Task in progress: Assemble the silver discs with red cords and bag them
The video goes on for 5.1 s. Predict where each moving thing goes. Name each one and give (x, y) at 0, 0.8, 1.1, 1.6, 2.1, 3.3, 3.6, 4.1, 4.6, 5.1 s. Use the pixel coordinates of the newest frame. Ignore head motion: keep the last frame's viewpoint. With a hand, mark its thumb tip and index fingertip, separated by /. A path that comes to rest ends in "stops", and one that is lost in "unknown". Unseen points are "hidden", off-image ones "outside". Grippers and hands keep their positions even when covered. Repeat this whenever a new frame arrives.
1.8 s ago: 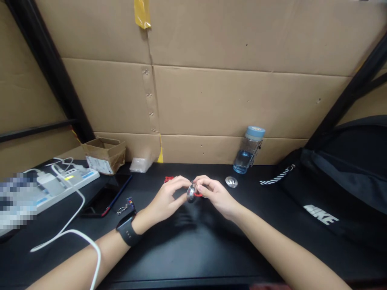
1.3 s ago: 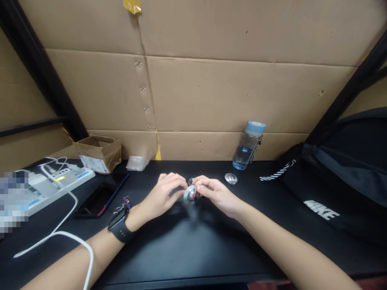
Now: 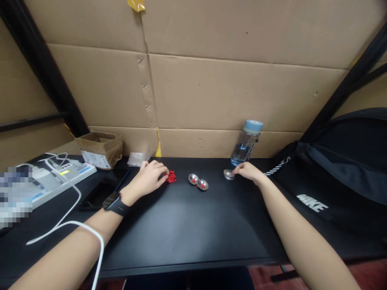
silver disc: (203, 184) (202, 184) (204, 180) (192, 182) (195, 178) (230, 174) stops
short red cord: (203, 186) (203, 185) (204, 182) (196, 183) (186, 179) hidden hidden hidden hidden hidden
left hand: (168, 175)/(167, 176) (169, 175)/(169, 177) (172, 177)/(172, 179) (193, 185)/(194, 183) (183, 177)/(183, 179) (166, 171)/(167, 174) (167, 170)/(168, 173) (189, 185)/(192, 180) (188, 181)/(189, 183) (186, 175)/(186, 179)
right hand: (234, 172)/(234, 173) (205, 194)/(200, 178) (204, 190)/(198, 174) (192, 194)/(200, 183) (195, 187)/(198, 173) (202, 185)/(198, 169) (196, 187)/(188, 179) (192, 187)/(202, 180) (188, 191)/(193, 174) (192, 185)/(192, 172)

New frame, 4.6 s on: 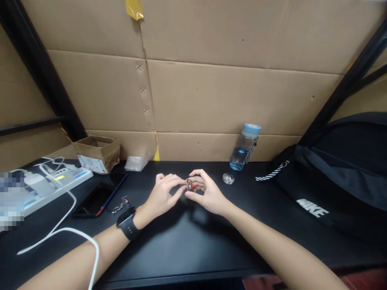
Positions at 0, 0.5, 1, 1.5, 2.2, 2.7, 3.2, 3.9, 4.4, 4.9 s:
silver disc: (189, 184) (194, 181) (228, 174) (227, 177) hidden hidden (227, 176) (225, 177) (226, 177) (205, 178)
short red cord: (190, 186) (186, 182) (166, 176) hidden hidden hidden hidden hidden hidden hidden
left hand: (185, 186)/(187, 188) (183, 180)/(184, 184) (165, 174)/(164, 178) (165, 177)/(164, 182) (176, 181)/(177, 168) (177, 184)/(180, 176) (177, 184)/(180, 176) (177, 184)/(181, 177) (177, 184)/(181, 177) (188, 173)/(194, 176)
right hand: (186, 197)/(191, 178) (190, 190)/(190, 177) (226, 178)/(226, 169) (228, 183)/(226, 175) (215, 180)/(216, 170) (215, 178)/(215, 170) (229, 184)/(221, 177) (227, 186)/(223, 179) (228, 186)/(223, 179) (210, 189)/(200, 182)

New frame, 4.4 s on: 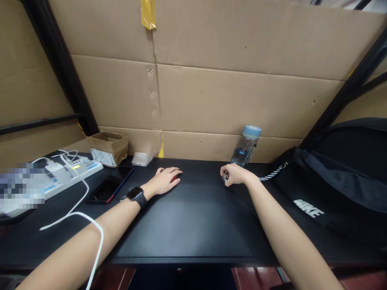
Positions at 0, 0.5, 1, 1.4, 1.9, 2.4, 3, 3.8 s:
silver disc: hidden hidden hidden (226, 178) (225, 179) (201, 181) hidden hidden
silver disc: (226, 176) (206, 174) (184, 182) (196, 193) stops
left hand: (179, 179)/(184, 173) (190, 169)/(196, 172) (187, 172)/(187, 175) (201, 185)/(203, 186) (199, 184)/(199, 186) (194, 179)/(202, 185) (199, 183)/(196, 184) (198, 187)/(198, 188)
right hand: (228, 184)/(223, 178) (210, 184)/(201, 178) (198, 170)/(194, 163) (229, 185)/(224, 176) (228, 186)/(223, 177) (204, 190)/(199, 176) (201, 192)/(196, 177) (197, 201)/(190, 192)

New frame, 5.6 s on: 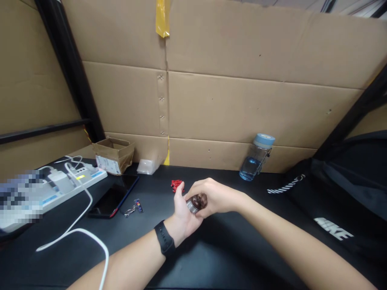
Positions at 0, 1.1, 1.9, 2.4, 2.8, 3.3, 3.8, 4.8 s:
silver disc: (196, 204) (231, 180) (231, 180) hidden hidden hidden hidden hidden
left hand: (187, 183)/(199, 188) (208, 201)/(207, 195) (206, 197)/(210, 196) (175, 203)/(166, 176) (176, 203)/(168, 178) unknown
right hand: (200, 217)/(183, 203) (235, 187)/(225, 176) (226, 184)/(222, 177) (210, 207)/(210, 187) (210, 207)/(211, 188) (221, 194)/(228, 179) (217, 202)/(219, 185) (221, 195)/(223, 186)

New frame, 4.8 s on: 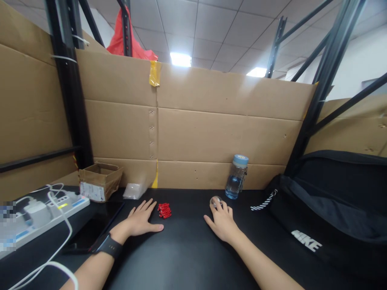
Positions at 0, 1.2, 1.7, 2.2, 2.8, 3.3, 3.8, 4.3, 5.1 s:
silver disc: (215, 202) (204, 214) (206, 215) (203, 215) (194, 197) (189, 206) stops
short red cord: hidden hidden hidden (172, 220) (183, 195) (185, 205) stops
left hand: (162, 227)/(156, 202) (164, 218)/(166, 210) (166, 216)/(167, 215) (172, 220)/(170, 222) (185, 199)/(185, 198) (185, 205)/(185, 201) (187, 206)/(188, 206) stops
right hand: (206, 215)/(209, 205) (203, 218)/(196, 211) (202, 222)/(198, 206) (200, 225)/(199, 209) (192, 206)/(194, 192) (190, 216)/(190, 199) (188, 217)/(189, 200) (187, 217)/(188, 200) (190, 212)/(189, 210)

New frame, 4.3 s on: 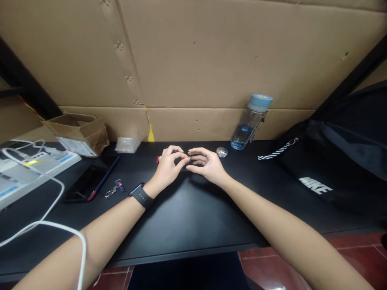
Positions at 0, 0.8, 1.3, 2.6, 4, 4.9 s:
silver disc: (189, 160) (189, 160) (191, 163) (188, 168) (197, 181) (197, 181)
silver disc: (222, 151) (222, 151) (222, 151) hidden (221, 151) (201, 153)
short red cord: (186, 160) (185, 159) (190, 165) (187, 166) (199, 181) (199, 181)
left hand: (187, 159)/(188, 161) (187, 160)/(188, 160) (189, 161)/(190, 158) (188, 165)/(188, 165) (166, 163)/(162, 162) (171, 154)/(170, 155)
right hand: (188, 169)/(189, 153) (192, 165)/(191, 162) (195, 164)/(194, 165) (201, 158)/(198, 157) (223, 154)/(220, 150) (201, 159)/(199, 150)

